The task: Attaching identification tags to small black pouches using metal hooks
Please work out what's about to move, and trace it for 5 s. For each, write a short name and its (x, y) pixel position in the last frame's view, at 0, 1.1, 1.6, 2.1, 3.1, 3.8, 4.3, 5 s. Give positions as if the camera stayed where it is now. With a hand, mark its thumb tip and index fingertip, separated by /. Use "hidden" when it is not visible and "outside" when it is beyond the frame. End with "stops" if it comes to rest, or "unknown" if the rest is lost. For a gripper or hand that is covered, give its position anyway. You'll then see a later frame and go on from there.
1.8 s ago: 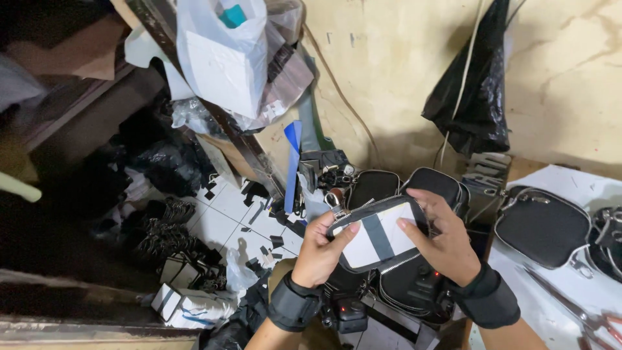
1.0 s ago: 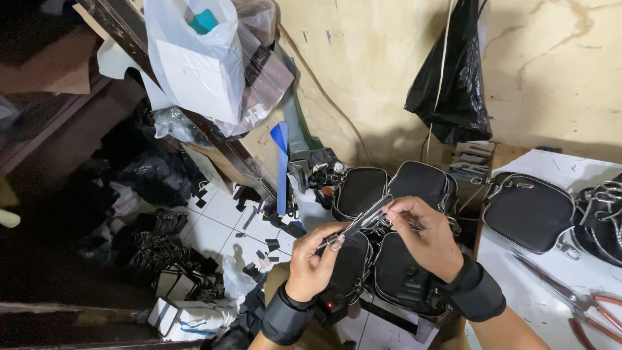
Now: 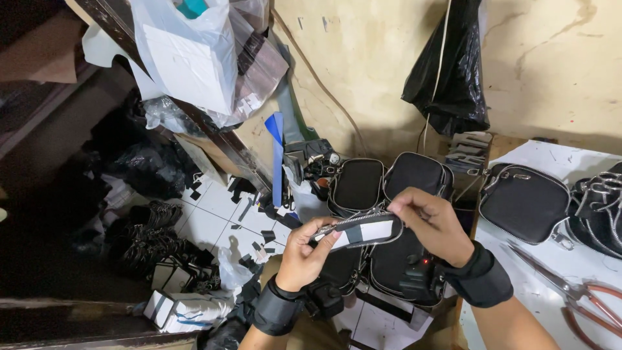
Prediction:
black zippered pouch with white panel and dark stripe: (356, 230) (357, 237) (353, 228) (354, 231) (359, 244) stops
right hand: (396, 207)/(391, 215) (393, 206)/(392, 205) (390, 212)/(388, 211) (385, 218)/(381, 211) (395, 212)/(391, 210) (391, 214)/(390, 208) (388, 216)/(387, 212) (390, 217)/(384, 204)

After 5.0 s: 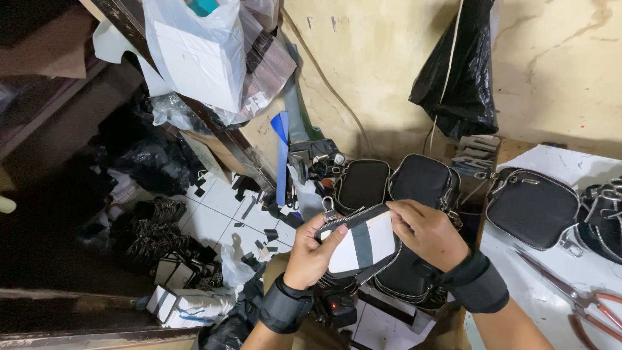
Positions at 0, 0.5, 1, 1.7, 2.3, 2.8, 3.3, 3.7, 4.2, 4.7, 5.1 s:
right hand: (394, 217)/(389, 204) (393, 221)/(390, 209) (391, 208)/(392, 204) (394, 212)/(393, 211) (396, 211)/(396, 209) (395, 212)/(397, 207) (401, 207)/(400, 203) (399, 210)/(395, 205) (400, 208)/(397, 206) (395, 211)/(389, 213) (408, 202)/(405, 202)

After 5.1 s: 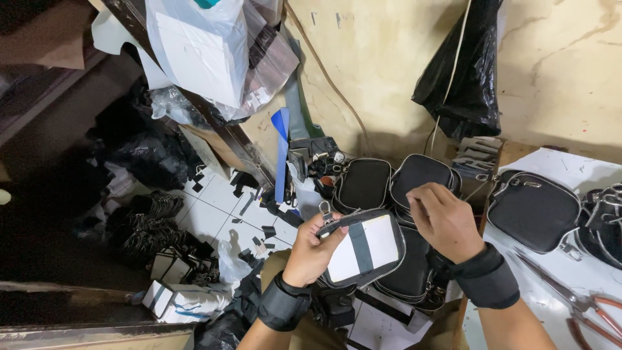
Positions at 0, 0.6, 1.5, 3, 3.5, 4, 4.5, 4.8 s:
black zippered pouch with white panel and dark stripe: (362, 249) (364, 248) (362, 250) (358, 249) (355, 251) (349, 244) (369, 256) (371, 255)
left hand: (350, 225)/(349, 220) (349, 226)/(348, 220) (351, 227)/(349, 222) (345, 226)/(345, 220) (338, 228)/(338, 222) (333, 223)/(333, 217) (367, 231)/(367, 219) (365, 231)/(364, 220)
right hand: (410, 201)/(407, 201) (414, 203)/(409, 202) (407, 207)/(404, 204) (395, 215)/(389, 201) (401, 208)/(400, 208) (421, 203)/(423, 204) (372, 233)/(366, 225) (378, 230)/(375, 227)

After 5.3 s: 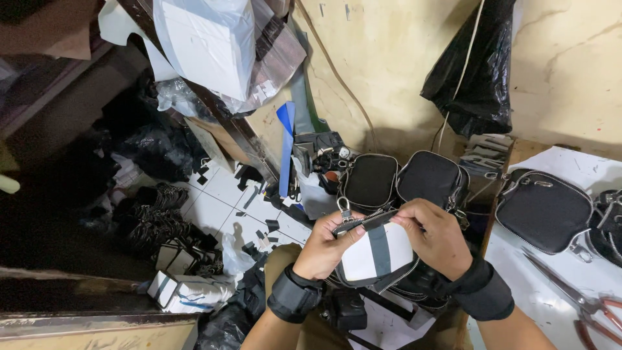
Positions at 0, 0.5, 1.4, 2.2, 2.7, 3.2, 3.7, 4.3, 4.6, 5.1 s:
left hand: (363, 226)/(366, 216) (363, 223)/(364, 214) (366, 223)/(368, 215) (362, 222)/(364, 215) (364, 221)/(365, 214) (365, 221)/(368, 214) (366, 221)/(368, 214) (363, 220)/(365, 214) (351, 213)/(356, 213) (358, 209)/(370, 207)
right hand: (396, 217)/(398, 217) (387, 221)/(383, 216) (385, 222)/(385, 224) (392, 220)/(390, 217) (389, 223)/(387, 221) (387, 222)/(387, 219) (386, 223)/(386, 221) (386, 222)/(385, 216) (389, 223)/(389, 216) (377, 224)/(375, 222)

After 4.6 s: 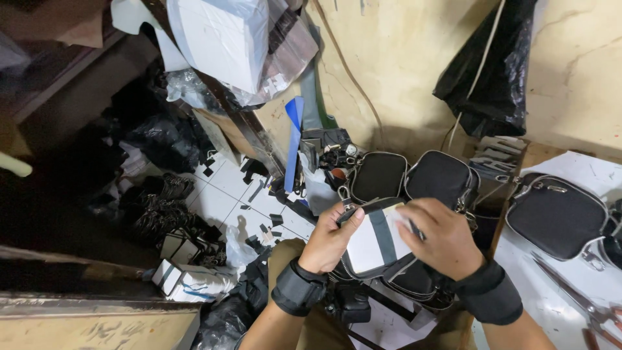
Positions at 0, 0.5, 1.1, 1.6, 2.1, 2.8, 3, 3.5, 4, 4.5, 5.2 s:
left hand: (362, 210)/(367, 210) (369, 207)/(381, 205) (368, 205)/(379, 198) (370, 208)/(378, 216) (374, 210)/(379, 217) (377, 209)/(375, 221) (375, 207)/(374, 219) (375, 208)/(373, 220) (363, 205)/(368, 219) stops
right hand: (400, 221)/(400, 214) (388, 222)/(386, 220) (394, 221)/(389, 221) (388, 219)/(384, 221) (389, 221)/(386, 218) (388, 219)/(386, 218) (390, 216)/(392, 216) (385, 220)/(387, 219) (390, 217)/(393, 214) (390, 220)/(386, 223) (390, 222)/(389, 221)

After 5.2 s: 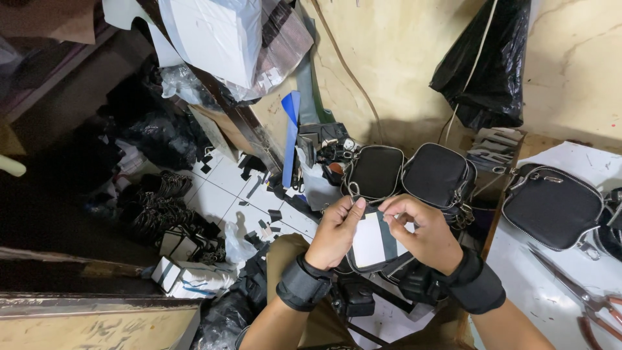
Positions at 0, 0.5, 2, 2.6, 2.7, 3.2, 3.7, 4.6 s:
black zippered pouch with white panel and dark stripe: (381, 238) (382, 237) (383, 243) (381, 243) (381, 243) (383, 240) (384, 224) (386, 195)
left hand: (357, 199)/(364, 212) (364, 206)/(366, 215) (365, 203)/(365, 221) (362, 201)/(363, 221) (363, 203)/(363, 221) (362, 202)/(363, 220) (371, 197)/(365, 190) (357, 192)/(368, 194)
right hand: (388, 218)/(387, 217) (387, 217)/(382, 218) (387, 215)/(385, 212) (385, 217)/(385, 215) (384, 217)/(383, 214) (400, 210)/(399, 207) (400, 206)/(403, 202) (414, 192)/(432, 199)

